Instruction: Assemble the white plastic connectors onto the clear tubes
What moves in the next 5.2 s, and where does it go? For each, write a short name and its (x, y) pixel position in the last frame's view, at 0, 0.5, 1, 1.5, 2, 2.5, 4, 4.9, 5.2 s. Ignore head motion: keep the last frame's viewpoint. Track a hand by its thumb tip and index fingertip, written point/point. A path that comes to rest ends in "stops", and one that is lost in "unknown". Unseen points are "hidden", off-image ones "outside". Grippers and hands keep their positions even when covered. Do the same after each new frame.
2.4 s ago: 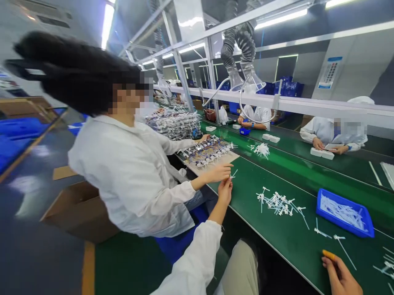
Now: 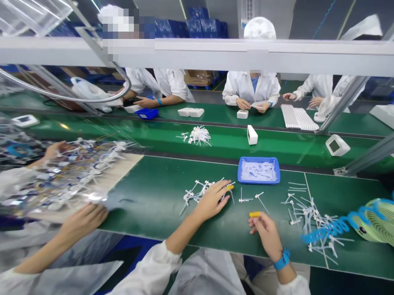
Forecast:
bunch of white connectors with tubes: (199, 135) (199, 135) (199, 135) (199, 135) (199, 135) (235, 142) (206, 147) (184, 181) (179, 183)
white connector with clear tube: (258, 196) (258, 196) (258, 196) (258, 196) (258, 196) (258, 196) (258, 196) (233, 145) (229, 145)
left hand: (227, 198)/(232, 188) (232, 205)/(238, 202) (245, 202)/(245, 202) (230, 201)/(232, 196) (191, 146)/(191, 137) (207, 142)/(209, 136) (196, 147)/(201, 143) (167, 182)/(171, 176) (165, 182)/(171, 176)
right hand: (254, 217)/(249, 219) (263, 219)/(258, 213) (266, 217)/(262, 212) (267, 222)/(265, 211) (227, 150)/(235, 144) (221, 145)/(234, 132) (191, 157)/(196, 150) (234, 150)/(238, 147) (230, 151)/(234, 147)

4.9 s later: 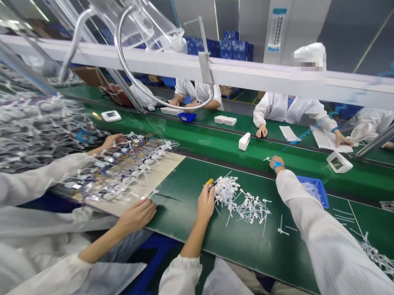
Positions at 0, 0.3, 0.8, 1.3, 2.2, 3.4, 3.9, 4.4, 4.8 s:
white connector with clear tube: (267, 159) (265, 159) (280, 184) (299, 216) hidden hidden hidden (290, 235) (292, 237)
short clear tube: hidden hidden hidden hidden hidden hidden (303, 222) (299, 238) hidden
left hand: (212, 189)/(213, 182) (210, 188)/(212, 182) (206, 190)/(211, 187) (275, 235)/(279, 226) (302, 249)/(305, 247) unknown
right hand: (267, 164)/(271, 161) (265, 164)/(268, 161) (275, 194)/(274, 193) (305, 222)/(301, 220) (320, 214)/(315, 213) (302, 190)/(300, 185) (298, 222)/(300, 217) (298, 228)/(297, 227) (305, 235)/(302, 234)

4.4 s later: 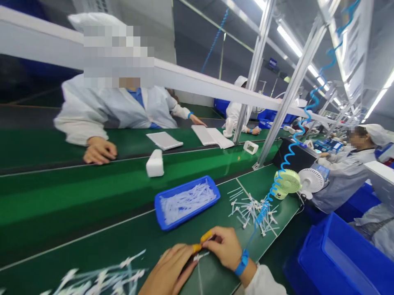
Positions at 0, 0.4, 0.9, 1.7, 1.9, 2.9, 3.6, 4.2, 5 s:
white connector with clear tube: (198, 257) (202, 255) (201, 256) (201, 257) (201, 256) (203, 254) (204, 253) (212, 248) (215, 251)
right hand: (201, 243)/(201, 241) (210, 242)/(208, 243) (205, 252)/(206, 255) (207, 254)/(207, 249) (206, 255)/(206, 249) (205, 253)/(201, 255) (206, 253)/(209, 260) (218, 245)/(215, 248) (216, 249)/(218, 255)

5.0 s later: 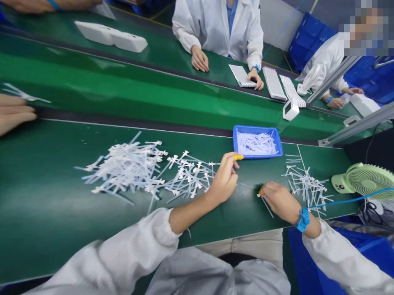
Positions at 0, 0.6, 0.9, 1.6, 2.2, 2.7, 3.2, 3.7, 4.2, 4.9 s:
white connector with clear tube: (260, 195) (261, 193) (261, 196) (257, 192) (259, 194) (260, 195) (257, 191) (310, 179) hidden hidden
left hand: (232, 175)/(244, 159) (256, 200)/(257, 188) (262, 200)/(260, 192) (253, 189)/(253, 189) (259, 195)/(256, 194) (258, 196)/(256, 196) (255, 190)/(252, 191) (239, 161)/(243, 156) (243, 177)/(234, 180) (242, 176)/(236, 181)
right hand: (262, 194)/(262, 199) (273, 187)/(265, 187) (266, 191)/(260, 191) (260, 192)/(256, 190) (261, 192)/(257, 191) (259, 192)/(256, 193) (259, 191)/(257, 188) (312, 180)/(311, 176) (251, 186)/(249, 187) (260, 145)/(254, 144)

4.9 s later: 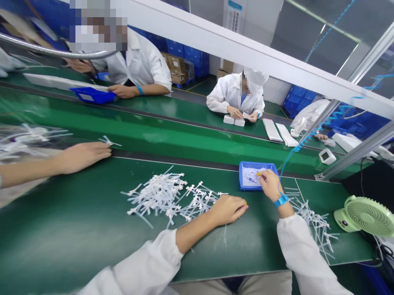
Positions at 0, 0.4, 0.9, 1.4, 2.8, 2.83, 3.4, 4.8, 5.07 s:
white connector with clear tube: (232, 217) (232, 217) (232, 217) (232, 217) (232, 217) (232, 217) (233, 214) (259, 229) (259, 230)
short clear tube: hidden hidden (255, 200) (251, 211) (259, 207) (258, 207) (259, 210) (268, 228) (268, 227)
left hand: (245, 207)/(240, 212) (246, 207)/(240, 211) (253, 216)/(254, 197) (252, 217)/(254, 205) (249, 203)/(254, 189) (249, 199)/(253, 185) (236, 221)/(236, 219) (257, 230)/(259, 225) (258, 230)/(259, 224)
right hand: (261, 178)/(256, 177) (258, 178)/(255, 176) (255, 203)/(255, 201) (254, 211)/(253, 209) (257, 209)/(257, 207) (257, 209)/(257, 207) (262, 210)/(262, 208) (264, 228)/(262, 227) (263, 228)/(262, 228)

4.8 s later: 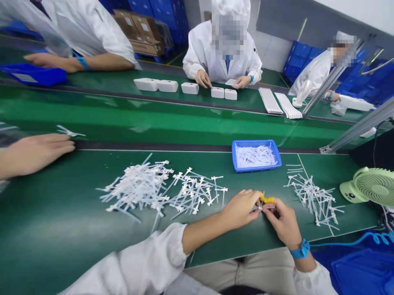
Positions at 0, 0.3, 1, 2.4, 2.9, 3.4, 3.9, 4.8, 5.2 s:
right hand: (264, 209)/(263, 208) (264, 209)/(263, 209) (262, 208)/(262, 213) (264, 206)/(265, 213) (263, 206)/(266, 213) (275, 200)/(271, 197) (267, 205)/(263, 202) (266, 208)/(264, 214) (264, 207)/(262, 200)

